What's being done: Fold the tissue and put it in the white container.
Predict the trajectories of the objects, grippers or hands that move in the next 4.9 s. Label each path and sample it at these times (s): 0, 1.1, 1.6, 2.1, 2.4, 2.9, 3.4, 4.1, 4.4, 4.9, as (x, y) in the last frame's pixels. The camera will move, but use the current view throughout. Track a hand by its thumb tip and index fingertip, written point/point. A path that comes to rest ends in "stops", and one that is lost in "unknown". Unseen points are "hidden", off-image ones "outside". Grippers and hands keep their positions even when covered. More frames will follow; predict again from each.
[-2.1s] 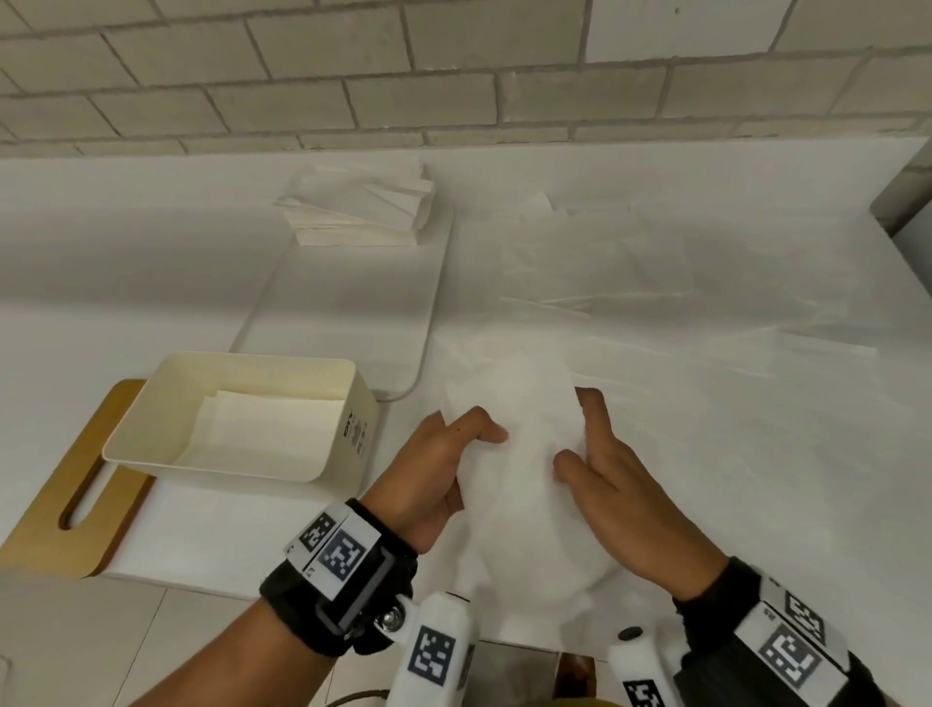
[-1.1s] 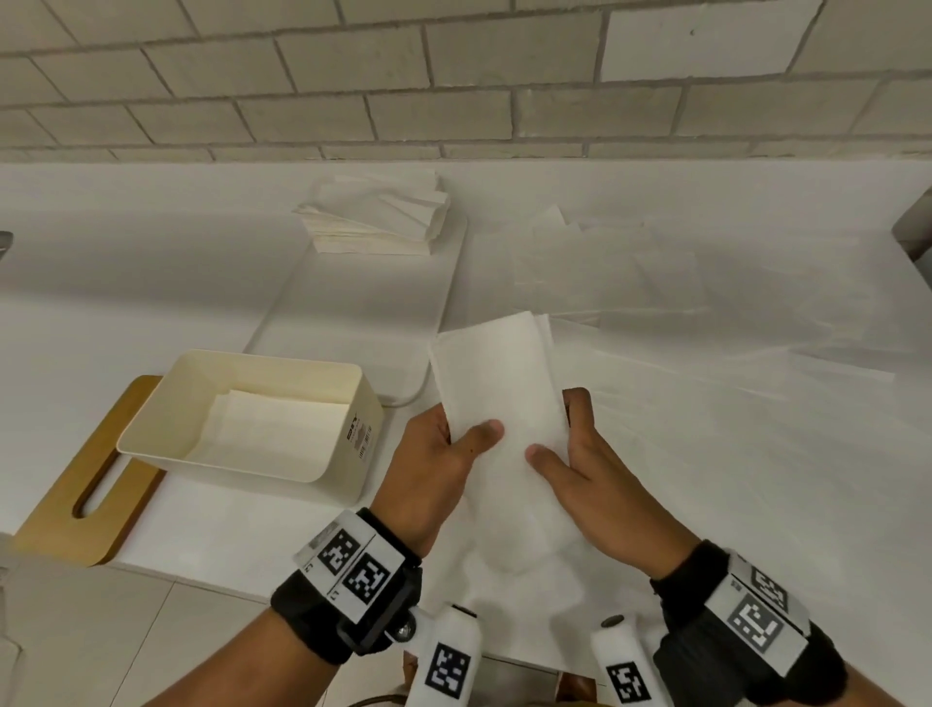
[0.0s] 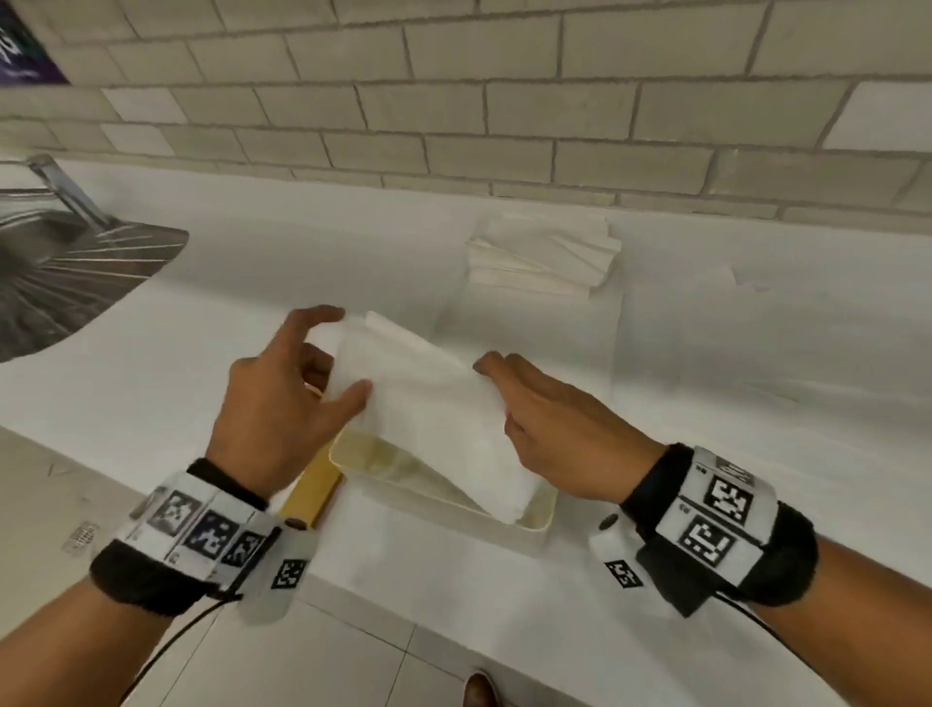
white tissue: (434, 415) (463, 476) (472, 462) stops
white tissue: hidden hidden hidden hidden outside outside (897, 508) (861, 550) (851, 510) outside
left hand: (372, 384)/(344, 312) (420, 458)/(461, 429) (504, 367)/(535, 361) (907, 502)/outside (800, 469)/(848, 470) (856, 434)/(837, 436) (783, 450)/(754, 442) (731, 490)/(726, 477) (721, 467)/(730, 455) (805, 436)/(911, 470)
right hand: (517, 409)/(473, 372) (514, 463)/(472, 428) (688, 390)/(652, 373) (870, 478)/(840, 455) (906, 436)/(888, 429) outside (907, 498)/(880, 491) (836, 448)/(812, 415) (867, 417)/(856, 414) (843, 504)/(821, 450)

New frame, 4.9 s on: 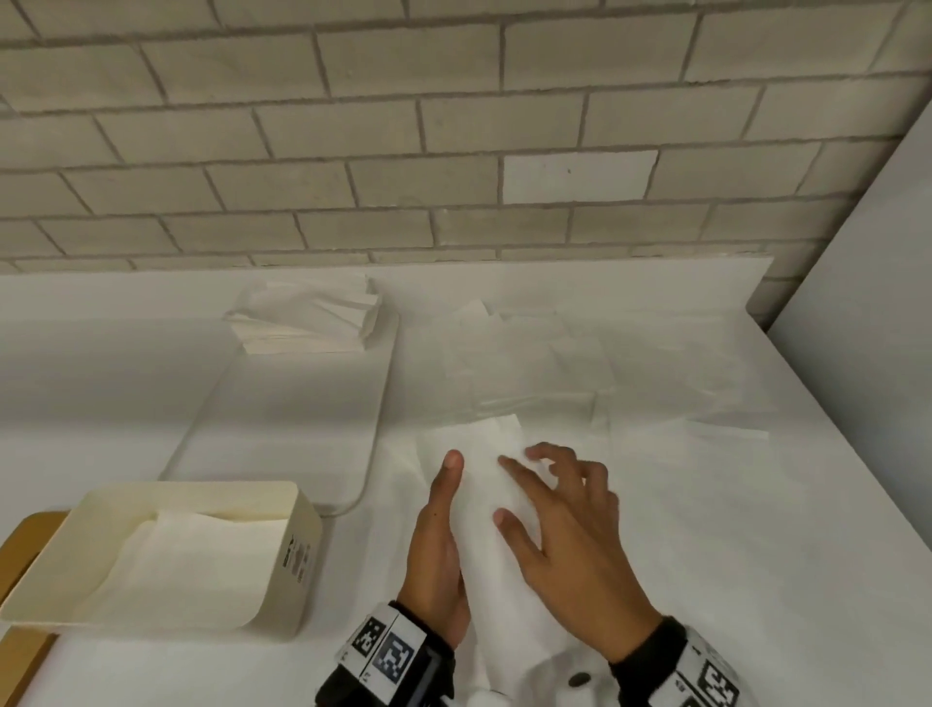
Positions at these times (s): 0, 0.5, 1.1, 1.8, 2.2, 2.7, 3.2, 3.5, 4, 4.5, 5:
white tissue: (492, 525) (494, 538) (474, 521) (288, 475) (119, 554) (178, 572) (191, 569) stops
white tissue: hidden hidden hidden hidden hidden hidden hidden hidden (668, 515) (519, 455) (568, 490)
left hand: (461, 460)/(523, 471) (491, 519)/(502, 498) (471, 508)/(479, 482) (258, 459)/(260, 424) (29, 551)/(7, 479) (105, 565)/(128, 542) (132, 504)/(151, 498) (432, 464)/(457, 460) (659, 520)/(640, 497) (511, 470)/(514, 451) (568, 511)/(555, 471)
right hand: (498, 510)/(492, 464) (515, 513)/(496, 449) (485, 544)/(493, 499) (382, 514)/(373, 486) (237, 513)/(206, 490) (255, 554)/(251, 531) (539, 503)/(534, 458) (593, 499)/(565, 482) (691, 460)/(707, 433) (659, 522)/(649, 494) (673, 470)/(663, 465)

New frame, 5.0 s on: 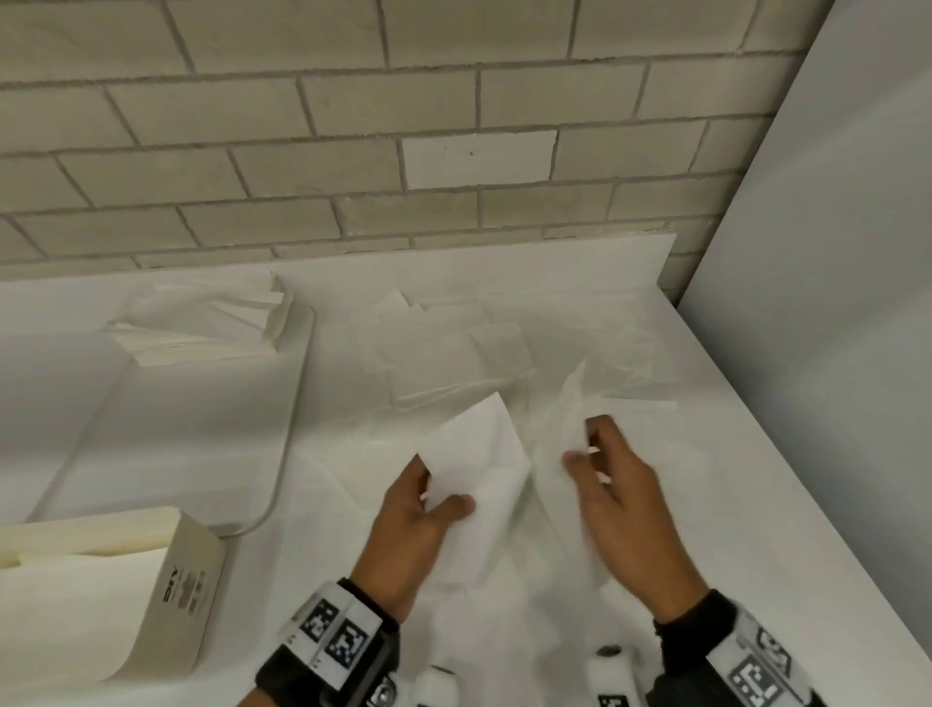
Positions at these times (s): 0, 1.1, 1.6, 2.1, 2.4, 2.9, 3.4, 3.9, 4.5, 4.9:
white tissue: (475, 481) (424, 508) (367, 521) (424, 536) (514, 609) (442, 525) (415, 522) (433, 559) (416, 524) (425, 527)
left hand: (474, 502)/(463, 462) (410, 451)/(411, 439) (317, 472)/(333, 463) (408, 506)/(427, 500) (480, 487)/(519, 495) (444, 497)/(430, 461) (387, 532)/(383, 487) (387, 508)/(403, 507) (412, 516)/(421, 493) (412, 527)/(422, 510)
right hand: (568, 451)/(556, 447) (462, 476)/(448, 466) (535, 484)/(520, 461) (651, 388)/(651, 346) (530, 526)/(467, 486) (505, 511)/(529, 463) (505, 481)/(502, 485) (461, 538)/(459, 506) (442, 531)/(439, 513) (447, 563)/(432, 521)

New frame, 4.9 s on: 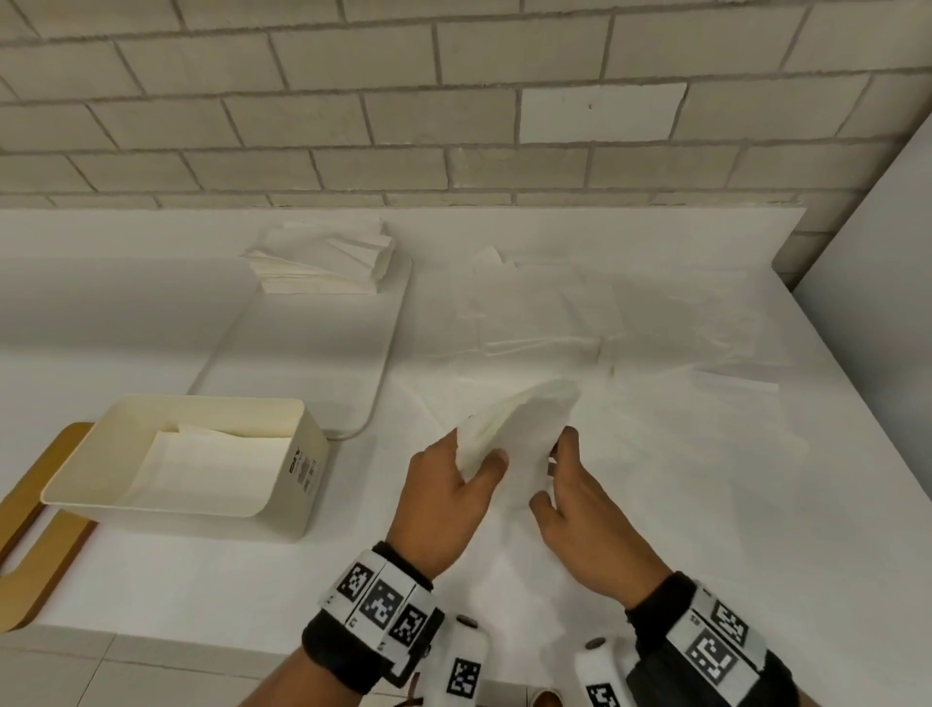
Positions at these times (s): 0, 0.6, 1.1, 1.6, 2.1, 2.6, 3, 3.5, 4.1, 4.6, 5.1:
white tissue: (518, 445) (217, 348) (184, 460) (223, 474) (205, 472) stops
white tissue: hidden hidden hidden hidden hidden (534, 436) (443, 419) (493, 437) (547, 389) (541, 412) (550, 424)
left hand: (505, 444)/(519, 426) (163, 323)/(161, 293) (106, 475)/(99, 384) (188, 471)/(202, 487) (360, 350)/(389, 337) (536, 426)/(527, 398) (418, 403)/(430, 402) (502, 459)/(506, 455) (539, 370)/(529, 358) (498, 380)/(475, 332) (539, 404)/(519, 363)
right hand: (530, 486)/(522, 444) (307, 357)/(276, 336) (266, 435)/(233, 410) (237, 420)/(182, 396) (553, 439)/(530, 430) (576, 361)/(570, 420) (593, 494)/(578, 480) (627, 401)/(625, 406) (601, 384)/(591, 364) (645, 379)/(635, 357) (555, 418)/(569, 392)

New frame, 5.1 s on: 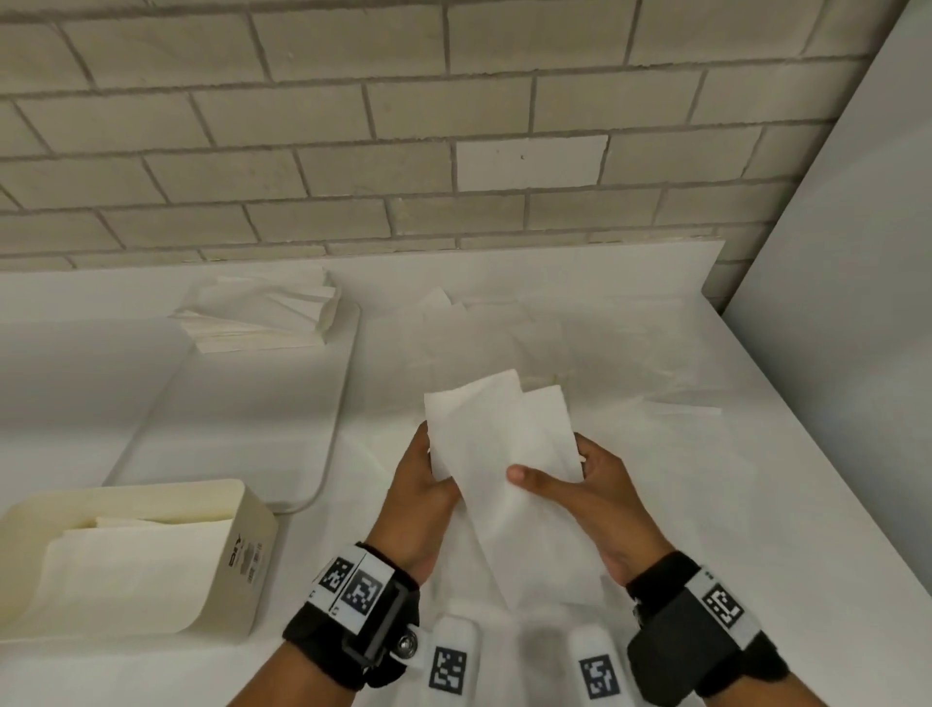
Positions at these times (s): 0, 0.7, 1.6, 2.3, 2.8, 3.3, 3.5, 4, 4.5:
white tissue: (510, 481) (489, 506) (486, 495) (510, 463) (502, 490) (438, 441) (384, 433) (491, 490) (485, 490)
left hand: (496, 463)/(474, 417) (475, 485)/(486, 463) (486, 461)/(503, 447) (463, 470)/(477, 435) (496, 492)/(490, 455) (441, 457)/(441, 432) (385, 450)/(379, 418) (447, 465)/(466, 432) (461, 510)/(480, 488)
right hand: (513, 476)/(526, 444) (531, 447)/(537, 483) (512, 431)/(516, 416) (521, 487)/(522, 437) (518, 508)/(511, 476) (486, 499)/(474, 467) (408, 459)/(401, 423) (514, 482)/(502, 427) (507, 525)/(492, 484)

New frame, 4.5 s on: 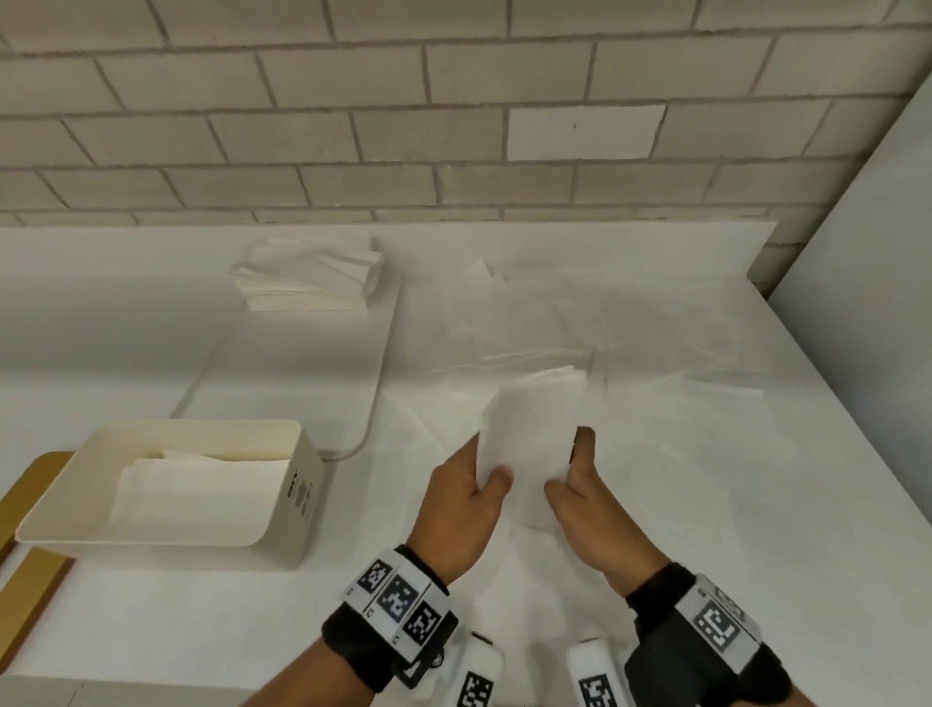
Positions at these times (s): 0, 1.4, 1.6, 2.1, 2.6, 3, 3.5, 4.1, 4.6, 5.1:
white tissue: (529, 445) (191, 500) (213, 496) stops
white tissue: hidden hidden hidden hidden (650, 405) (573, 390) (535, 357) (515, 340) (494, 317) (552, 426)
white tissue: hidden hidden hidden hidden hidden (658, 340) (689, 354) (599, 465) (604, 468) (621, 421)
left hand: (506, 459)/(527, 438) (157, 509)/(157, 524) (165, 472)/(183, 467) (587, 480)/(597, 476) (632, 414)/(633, 412) (598, 388)/(583, 360) (531, 331)/(547, 338) (507, 315)/(502, 302) (490, 295)/(492, 270) (550, 343)/(553, 359)
right hand: (548, 478)/(537, 438) (217, 478)/(164, 439) (328, 411)/(274, 372) (680, 532)/(645, 507) (698, 418)/(721, 329) (638, 361)/(633, 336) (706, 329)/(678, 351) (579, 488)/(581, 448) (599, 450)/(590, 463) (652, 319)/(615, 333)

